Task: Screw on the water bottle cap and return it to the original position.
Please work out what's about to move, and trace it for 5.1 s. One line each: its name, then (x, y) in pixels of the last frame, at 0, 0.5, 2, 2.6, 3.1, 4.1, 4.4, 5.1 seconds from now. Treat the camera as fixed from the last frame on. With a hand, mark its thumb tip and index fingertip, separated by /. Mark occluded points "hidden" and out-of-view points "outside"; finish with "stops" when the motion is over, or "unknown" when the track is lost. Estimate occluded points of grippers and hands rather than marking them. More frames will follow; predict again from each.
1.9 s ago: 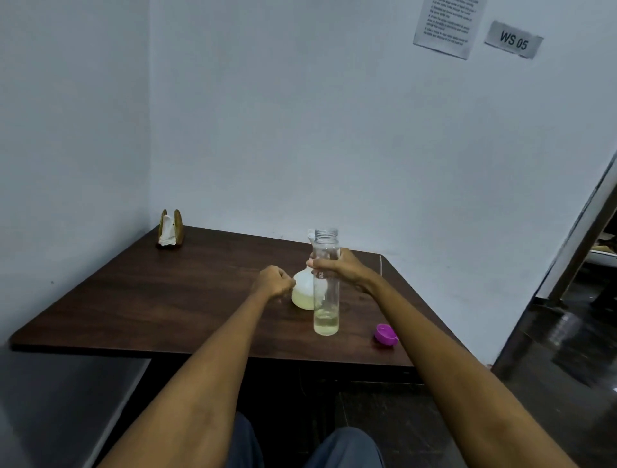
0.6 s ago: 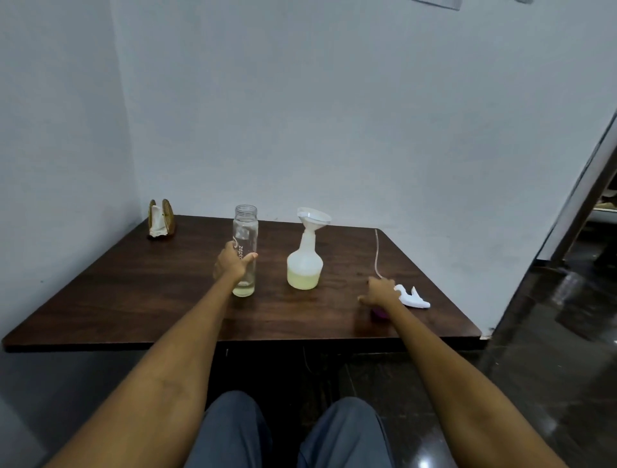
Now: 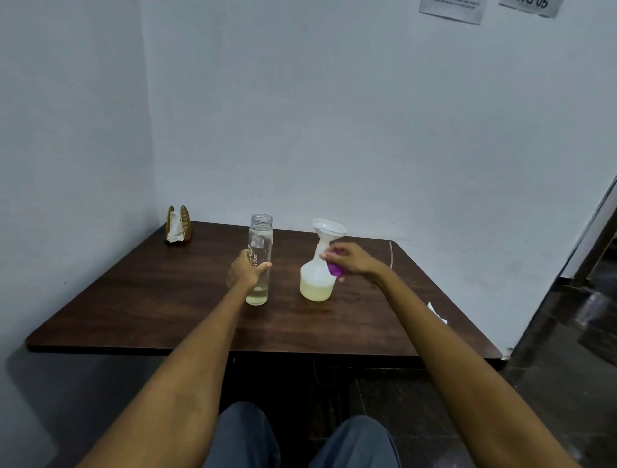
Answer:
purple bottle cap: (335, 266) (266, 192) (254, 208) stops
left hand: (270, 262)/(250, 253) (265, 260)/(250, 256) (277, 239)/(260, 236) stops
right hand: (320, 255)/(324, 261) (253, 203)/(271, 193) (266, 219)/(252, 213) (261, 219)/(256, 217) (240, 191)/(258, 210) (257, 220)/(249, 212) (243, 207)/(273, 213) (249, 208)/(262, 201)

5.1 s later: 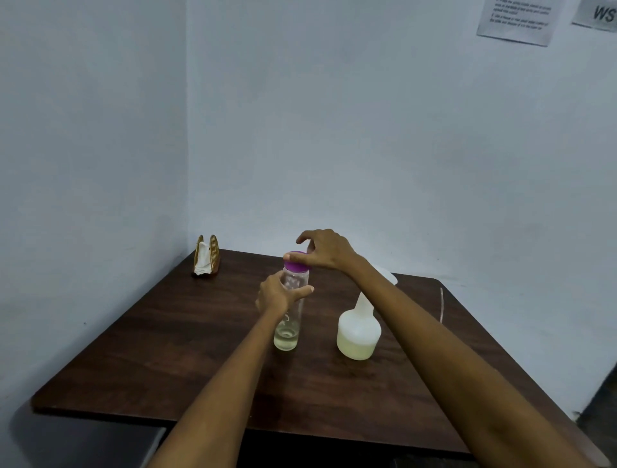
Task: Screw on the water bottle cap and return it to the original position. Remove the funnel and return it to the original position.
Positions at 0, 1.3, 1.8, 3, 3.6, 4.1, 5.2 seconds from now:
clear water bottle: (291, 307) (291, 307) (292, 307) (268, 245) (272, 244) stops
purple bottle cap: (296, 262) (296, 260) (294, 259) (262, 211) (270, 212) (269, 211) (279, 214)
left hand: (313, 285)/(295, 279) (312, 284)/(294, 282) (315, 288)/(293, 283) (232, 287)/(229, 278) (229, 289)/(228, 280) (233, 290)/(227, 281) (303, 327)/(301, 316)
right hand: (286, 251)/(299, 242) (283, 262)/(304, 264) (283, 262)/(301, 260) (260, 215)/(268, 214) (266, 218)/(274, 209) (263, 217)/(277, 200) (360, 278)/(373, 285)

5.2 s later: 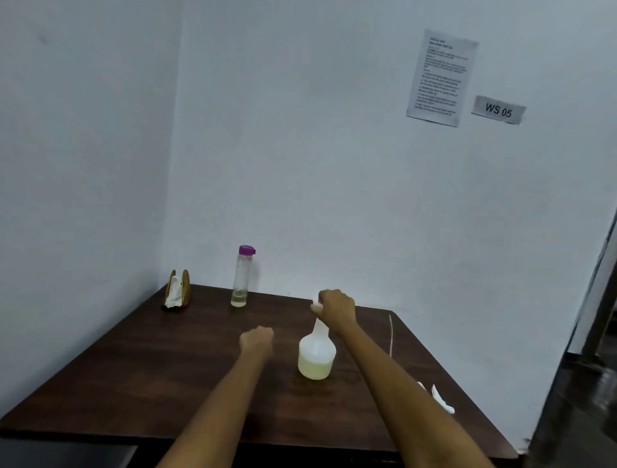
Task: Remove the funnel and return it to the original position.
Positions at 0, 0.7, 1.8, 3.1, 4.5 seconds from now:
white plastic funnel: (322, 301) (329, 303) (327, 295) (324, 292) (277, 301)
left hand: (267, 348)/(265, 339) (333, 342)/(310, 321) (328, 346)/(310, 329) (328, 345)/(310, 330) (220, 323)/(218, 323)
right hand: (315, 302)/(326, 308) (348, 295)/(347, 304) (347, 296)/(345, 298) (343, 285)/(341, 287) (265, 307)/(270, 317)

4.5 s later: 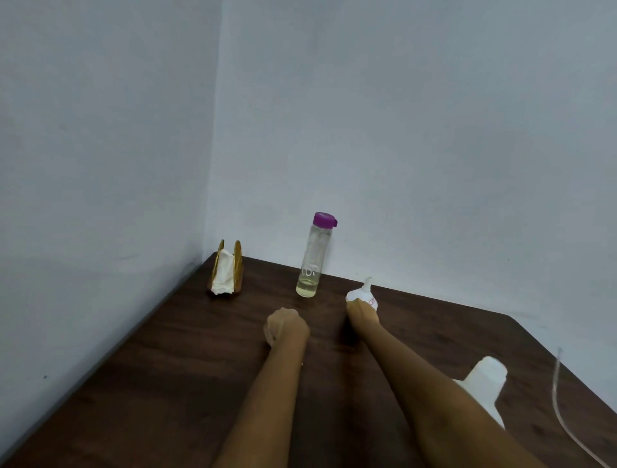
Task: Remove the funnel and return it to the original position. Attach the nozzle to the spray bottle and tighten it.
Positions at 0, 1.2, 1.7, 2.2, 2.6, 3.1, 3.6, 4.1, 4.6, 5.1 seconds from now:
translucent white spray bottle: (481, 394) (481, 394) (479, 429) (467, 419) stops
white spray nozzle with tube: outside outside outside outside outside outside outside outside (574, 325) (493, 328)
left hand: (289, 330)/(284, 326) (335, 381)/(335, 380) (509, 425)/(442, 354) (490, 421)/(444, 378) (486, 419)/(439, 374) (491, 421)/(441, 375) (490, 421)/(442, 376) (493, 425)/(445, 379) (492, 423)/(443, 374) (494, 418)/(443, 365)
right hand: (348, 307)/(353, 319) (554, 333)/(544, 312) outside outside outside outside outside outside (558, 322)/(539, 310) (483, 347)/(482, 322)

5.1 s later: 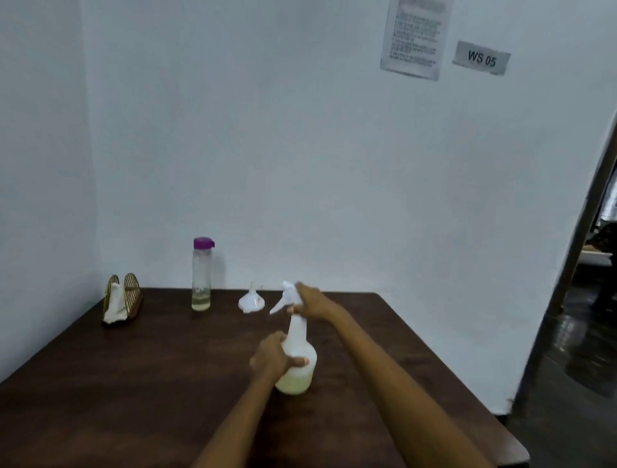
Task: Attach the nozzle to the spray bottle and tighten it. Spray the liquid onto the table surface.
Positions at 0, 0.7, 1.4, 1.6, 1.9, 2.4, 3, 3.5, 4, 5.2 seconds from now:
translucent white spray bottle: (297, 363) (296, 366) (297, 365) (297, 364) (297, 365) (299, 363) (297, 363) (296, 370) (302, 372) (284, 441)
white spray nozzle with tube: (289, 296) (293, 294) (296, 302) (295, 302) (297, 302) (300, 304) (301, 304) (298, 308) (297, 308) (210, 391)
left hand: (307, 357)/(284, 333) (304, 358)/(282, 334) (303, 354)/(286, 337) (304, 356)/(287, 338) (304, 357)/(287, 339) (309, 358)/(285, 341) (304, 357)/(285, 341) (313, 364)/(297, 345) (309, 344)/(294, 344) outside
right hand: (289, 311)/(295, 295) (290, 313)/(304, 301) (282, 322)/(297, 319) (294, 323)/(296, 313) (290, 322)/(295, 311) (290, 321)/(297, 315) (291, 317)/(296, 312) (296, 328)/(287, 318) (293, 328)/(291, 318) (188, 396)/(203, 408)

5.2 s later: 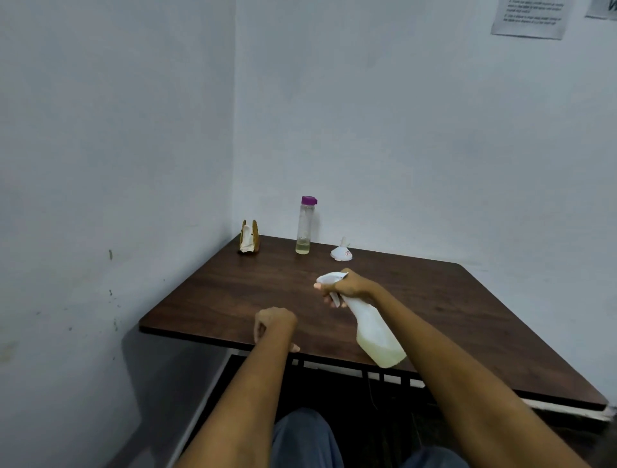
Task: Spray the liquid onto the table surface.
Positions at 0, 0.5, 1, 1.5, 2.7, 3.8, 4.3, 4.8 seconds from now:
translucent white spray bottle: (376, 334) (380, 335) (388, 340) (397, 340) (452, 363) (404, 344) (409, 344) (417, 315)
white spray nozzle with tube: (333, 280) (335, 280) (343, 284) (349, 286) (403, 302) (354, 289) (355, 292) (430, 259)
left hand: (299, 347)/(277, 327) (292, 349)/(277, 334) (298, 353)/(278, 337) (298, 356)/(279, 337) (291, 334)/(280, 337) (288, 349)/(282, 340) (290, 335)/(282, 336) (331, 315)/(323, 303)
right hand: (315, 286)/(323, 296) (318, 284)/(329, 295) (337, 296)/(332, 296) (348, 297)/(337, 295) (390, 308)/(390, 312) (343, 299)/(351, 305) (345, 302)/(358, 293) (409, 262)/(433, 260)

